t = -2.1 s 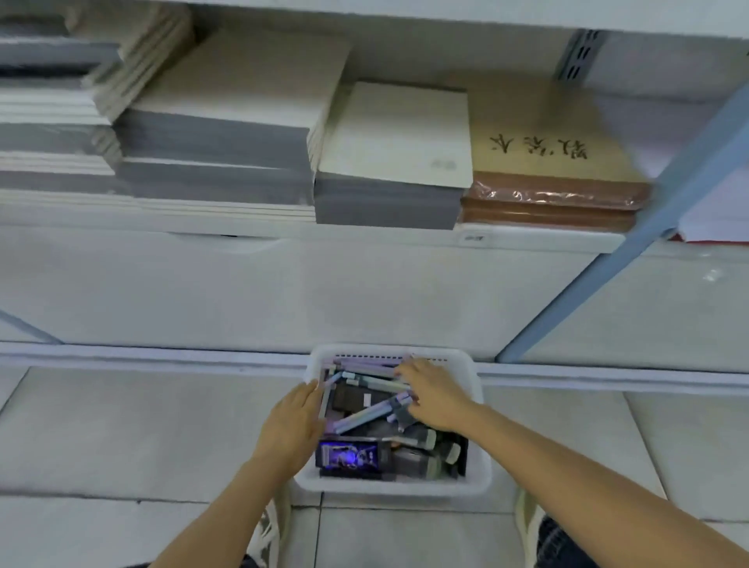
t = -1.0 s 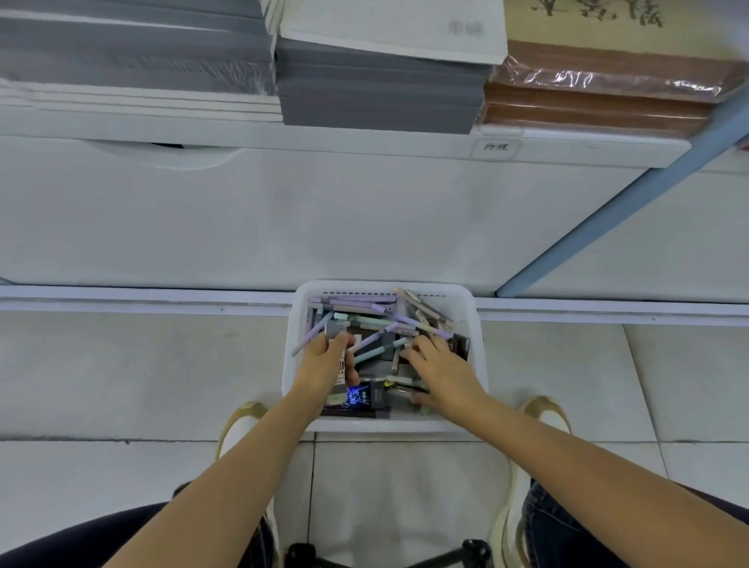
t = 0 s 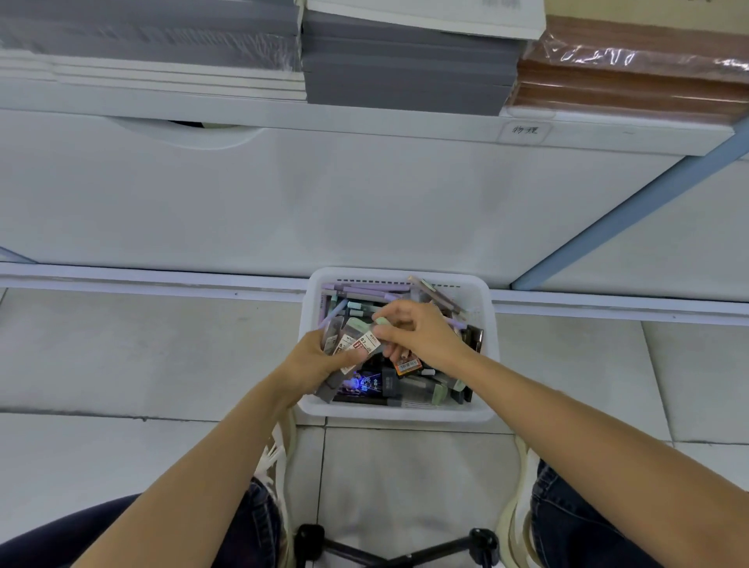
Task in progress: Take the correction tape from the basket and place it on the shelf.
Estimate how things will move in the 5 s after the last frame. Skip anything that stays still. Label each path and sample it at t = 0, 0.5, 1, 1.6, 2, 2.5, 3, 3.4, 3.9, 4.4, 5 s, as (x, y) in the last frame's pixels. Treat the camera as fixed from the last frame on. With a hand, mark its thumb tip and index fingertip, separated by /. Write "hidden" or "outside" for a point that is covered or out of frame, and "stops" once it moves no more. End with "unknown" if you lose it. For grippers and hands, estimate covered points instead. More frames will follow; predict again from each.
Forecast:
purple printed refill box: (363, 384) (360, 356) (361, 188) hidden hidden hidden hidden hidden hidden hidden hidden
green-capped lead case: (363, 344) (316, 321) (308, 169) hidden hidden hidden hidden hidden hidden hidden hidden
green-capped lead case: (348, 340) (305, 322) (283, 173) hidden hidden hidden hidden hidden hidden hidden hidden
green-capped lead case: (334, 365) (297, 337) (273, 201) hidden hidden hidden hidden hidden hidden hidden hidden
left hand: (367, 350)/(360, 349) (326, 334)/(326, 349) (340, 189)/(329, 202) unknown
right hand: (374, 325)/(373, 320) (381, 345)/(380, 342) (371, 102)/(366, 103) unknown

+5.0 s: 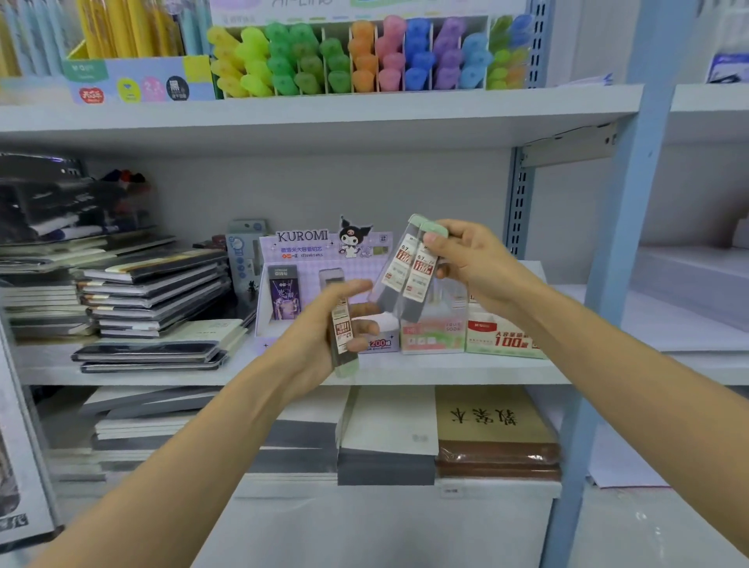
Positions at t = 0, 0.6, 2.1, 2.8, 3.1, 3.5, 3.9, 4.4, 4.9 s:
green-capped lead case: (420, 272) (487, 295) (484, 271) (507, 262) (502, 280) (508, 286) (508, 286) hidden hidden
green-capped lead case: (398, 263) (463, 292) (471, 270) (476, 288) stops
green-capped lead case: (339, 324) (426, 329) (432, 298) (442, 291) (445, 292) (458, 293) (519, 252) (503, 278) (497, 290)
left hand: (363, 283)/(375, 291) (445, 301)/(448, 314) (430, 262)/(430, 271) (441, 260)/(442, 265) (446, 260)/(448, 261) (462, 260)/(449, 257) (486, 298)/(484, 289) (489, 340)/(492, 310) (471, 350)/(479, 319)
right hand: (426, 237)/(412, 237) (474, 258)/(460, 265) (484, 251)/(480, 255) (503, 241)/(492, 237) (492, 270)/(491, 253) (484, 237)/(470, 233) (531, 216)/(523, 214) (507, 253)/(504, 244) (502, 262)/(492, 261)

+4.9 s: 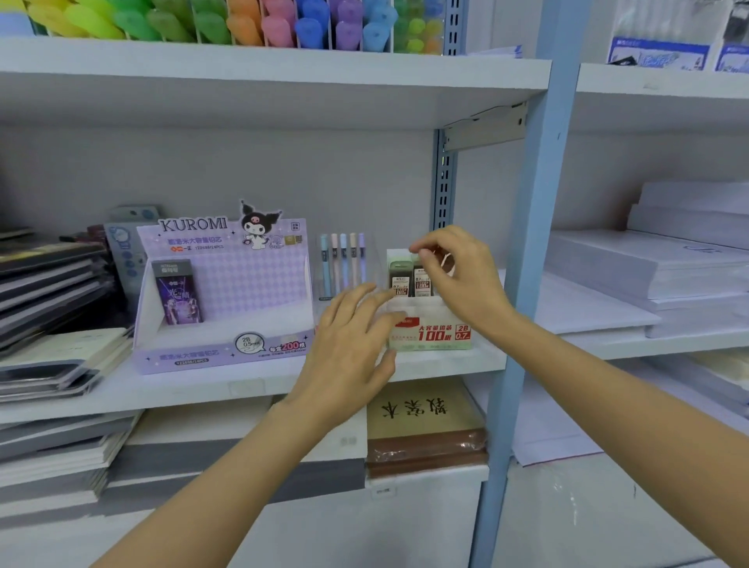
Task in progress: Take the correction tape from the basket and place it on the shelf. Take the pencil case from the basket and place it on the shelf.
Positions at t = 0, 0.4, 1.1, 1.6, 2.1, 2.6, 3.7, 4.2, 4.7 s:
brown printed refill box: hidden outside outside hidden hidden hidden outside (237, 339) (222, 266)
green-capped lead case: hidden hidden hidden hidden hidden outside outside (117, 367) (117, 318)
light blue pen: hidden outside outside outside outside outside outside (49, 390) (60, 316)
left hand: (392, 346)/(401, 312) outside/(282, 564) outside outside outside outside outside (145, 362)/(147, 382) (140, 324)/(147, 323)
right hand: (423, 249)/(413, 247) (325, 525)/(315, 534) outside outside outside outside outside/(312, 567) (249, 309)/(244, 307) (227, 243)/(219, 238)

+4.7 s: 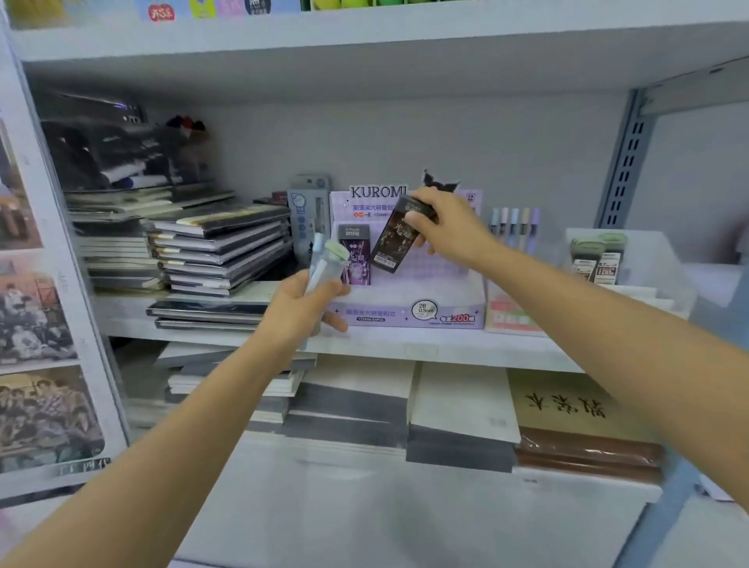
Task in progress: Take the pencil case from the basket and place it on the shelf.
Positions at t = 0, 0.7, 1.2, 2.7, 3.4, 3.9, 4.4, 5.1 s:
brown printed refill box: (400, 234) (386, 252) stops
green-capped lead case: (326, 272) (323, 276) (321, 281) (648, 242) (622, 271) stops
light blue pen: (315, 263) (313, 271) (311, 272) (547, 283) (537, 291) (546, 258) (545, 232) (514, 242)
left hand: (339, 279)/(341, 280) (329, 284)/(334, 282) (332, 285)/(337, 286) (561, 276)/(585, 282) (564, 288)/(549, 284) (556, 279)/(549, 278) (502, 314)/(516, 279) (494, 305)/(495, 264)
right hand: (410, 212)/(400, 207) (384, 232)/(385, 236) (386, 238)/(386, 230) (650, 218)/(636, 211) (590, 218)/(584, 218) (584, 220)/(571, 212) (573, 195)/(567, 189) (535, 206)/(527, 202)

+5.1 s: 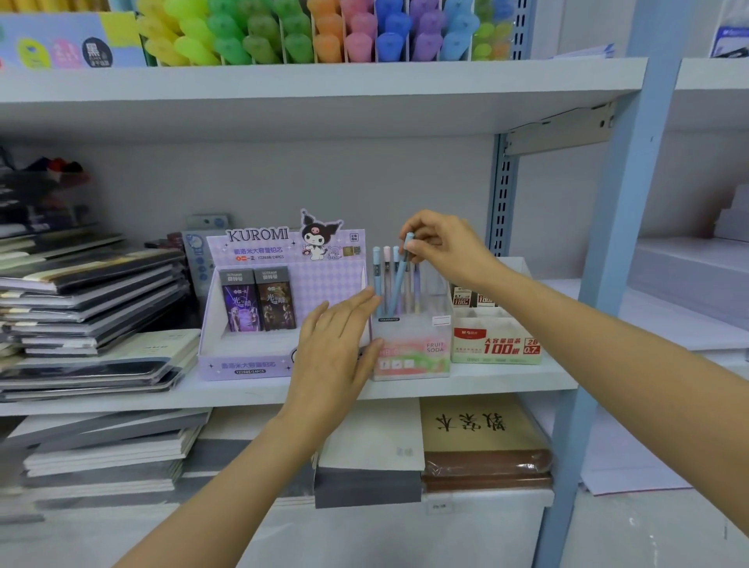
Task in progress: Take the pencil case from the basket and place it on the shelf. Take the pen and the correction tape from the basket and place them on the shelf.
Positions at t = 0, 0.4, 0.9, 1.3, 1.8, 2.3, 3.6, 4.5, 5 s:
light blue pen: (400, 274) (386, 283) stops
lavender pen: hidden hidden outside outside outside outside hidden (382, 494) (385, 414)
pale gray pen: hidden hidden hidden hidden hidden hidden hidden outside (383, 488)
black refill box: hidden hidden outside outside outside outside outside outside (341, 526)
green-capped lead case: hidden hidden hidden hidden hidden outside outside (346, 526) (349, 441)
left hand: (377, 339)/(375, 299) (384, 341)/(377, 295) (349, 536)/(354, 505) outside outside outside outside (352, 518)/(366, 521) (367, 435)/(379, 444)
right hand: (410, 241)/(404, 238) (390, 264)/(387, 253) (362, 495)/(366, 507) outside outside outside outside (379, 481)/(375, 454) (384, 387)/(393, 335)

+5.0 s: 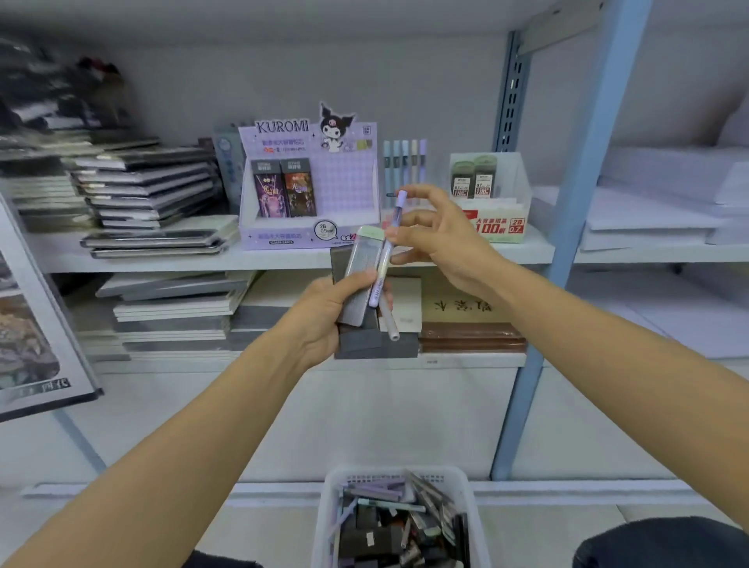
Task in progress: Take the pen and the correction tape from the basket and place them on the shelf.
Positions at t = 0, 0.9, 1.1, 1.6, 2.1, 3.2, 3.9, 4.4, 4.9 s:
lavender pen: (387, 248) (415, 154) (415, 156) (410, 160) (408, 169) hidden (405, 160) stops
pale gray pen: (385, 308) (364, 200) (364, 198) (368, 198) (370, 198) (430, 108) (412, 136) (429, 147) (420, 161)
black refill box: (355, 305) (338, 185) (338, 183) (340, 182) (344, 184) (367, 180) (354, 186) (343, 190) (348, 190)
green-capped lead case: (360, 275) (348, 171) (347, 170) (350, 167) (354, 170) (374, 162) (368, 174) (354, 176) (363, 178)
left hand: (374, 270)/(383, 280) (358, 166)/(362, 168) (359, 163)/(364, 167) (361, 162)/(368, 165) (364, 164)/(370, 165) (389, 153)/(398, 159) (384, 169)/(385, 177) (369, 171)/(367, 178) (376, 175)/(375, 179)
right hand: (387, 231)/(396, 197) (418, 135)/(424, 126) (419, 134)/(424, 124) (411, 137)/(415, 130) (410, 139)/(410, 143) (407, 143)/(408, 136) (429, 101)/(420, 99) (433, 116)/(432, 108) (414, 138)/(422, 118)

